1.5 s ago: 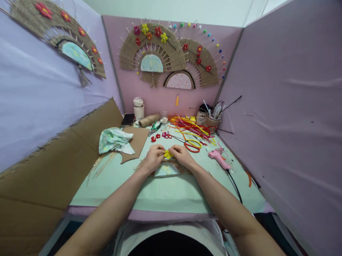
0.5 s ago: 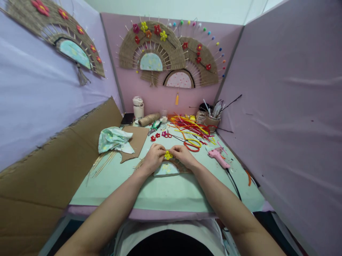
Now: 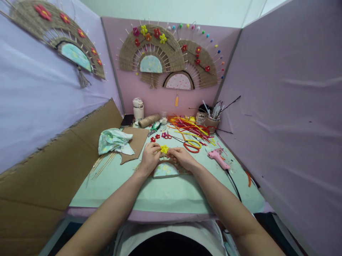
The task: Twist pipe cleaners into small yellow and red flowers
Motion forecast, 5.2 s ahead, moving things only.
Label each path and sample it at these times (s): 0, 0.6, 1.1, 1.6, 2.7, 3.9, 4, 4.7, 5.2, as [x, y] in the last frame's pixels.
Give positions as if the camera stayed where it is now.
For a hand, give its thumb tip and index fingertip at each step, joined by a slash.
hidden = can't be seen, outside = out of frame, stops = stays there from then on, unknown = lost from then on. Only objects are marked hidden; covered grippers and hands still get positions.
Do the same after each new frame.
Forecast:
yellow pipe cleaner flower: [164, 149] [165, 150] [165, 151] [163, 147] [165, 146] [159, 146] [155, 144] [144, 141] [148, 142]
left hand: [160, 150]/[164, 150] [160, 151]/[164, 151] [161, 151]/[165, 152] [163, 149]/[164, 148] [166, 149]/[168, 147] [160, 144]/[158, 146] [155, 142]/[153, 144] [143, 139]/[142, 142] [146, 140]/[144, 142]
right hand: [169, 148]/[167, 155] [166, 152]/[166, 157] [168, 148]/[168, 153] [167, 150]/[166, 151] [166, 152]/[164, 152] [169, 149]/[168, 148] [175, 142]/[174, 143] [166, 136]/[166, 135] [176, 132]/[176, 129]

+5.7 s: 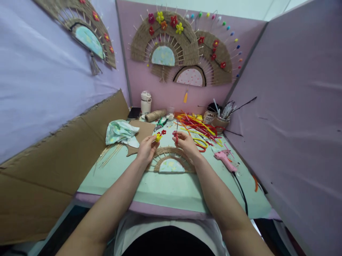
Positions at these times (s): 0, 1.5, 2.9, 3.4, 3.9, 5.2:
small red-handled scissors: [177, 139] [165, 148] [184, 139] [186, 144] [186, 142] [185, 141]
left hand: [157, 135]/[155, 137] [159, 138]/[158, 138] [160, 138]/[158, 138] [162, 134]/[160, 135] [164, 142]/[165, 141] [156, 137]/[158, 134]
right hand: [173, 138]/[173, 134] [165, 150]/[164, 148] [180, 141]/[187, 136] [186, 147]/[187, 146] [185, 144]/[188, 143] [187, 144]/[187, 141]

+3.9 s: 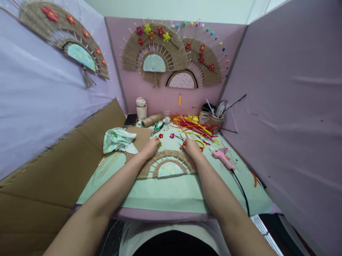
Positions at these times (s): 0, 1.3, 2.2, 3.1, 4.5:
left hand: [161, 146]/[162, 144] [153, 142]/[155, 138] [162, 141]/[161, 138] [167, 142]/[165, 142] [156, 142]/[156, 140]
right hand: [182, 146]/[185, 144] [185, 145]/[184, 143] [164, 138]/[164, 138] [166, 143]/[167, 141] [177, 131]/[177, 131]

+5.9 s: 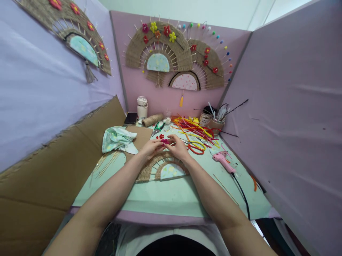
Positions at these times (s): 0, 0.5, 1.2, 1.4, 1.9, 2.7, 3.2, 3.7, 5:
right hand: [165, 144]/[167, 137] [168, 142]/[168, 140] [168, 143]/[167, 141] [168, 143]/[167, 142] stops

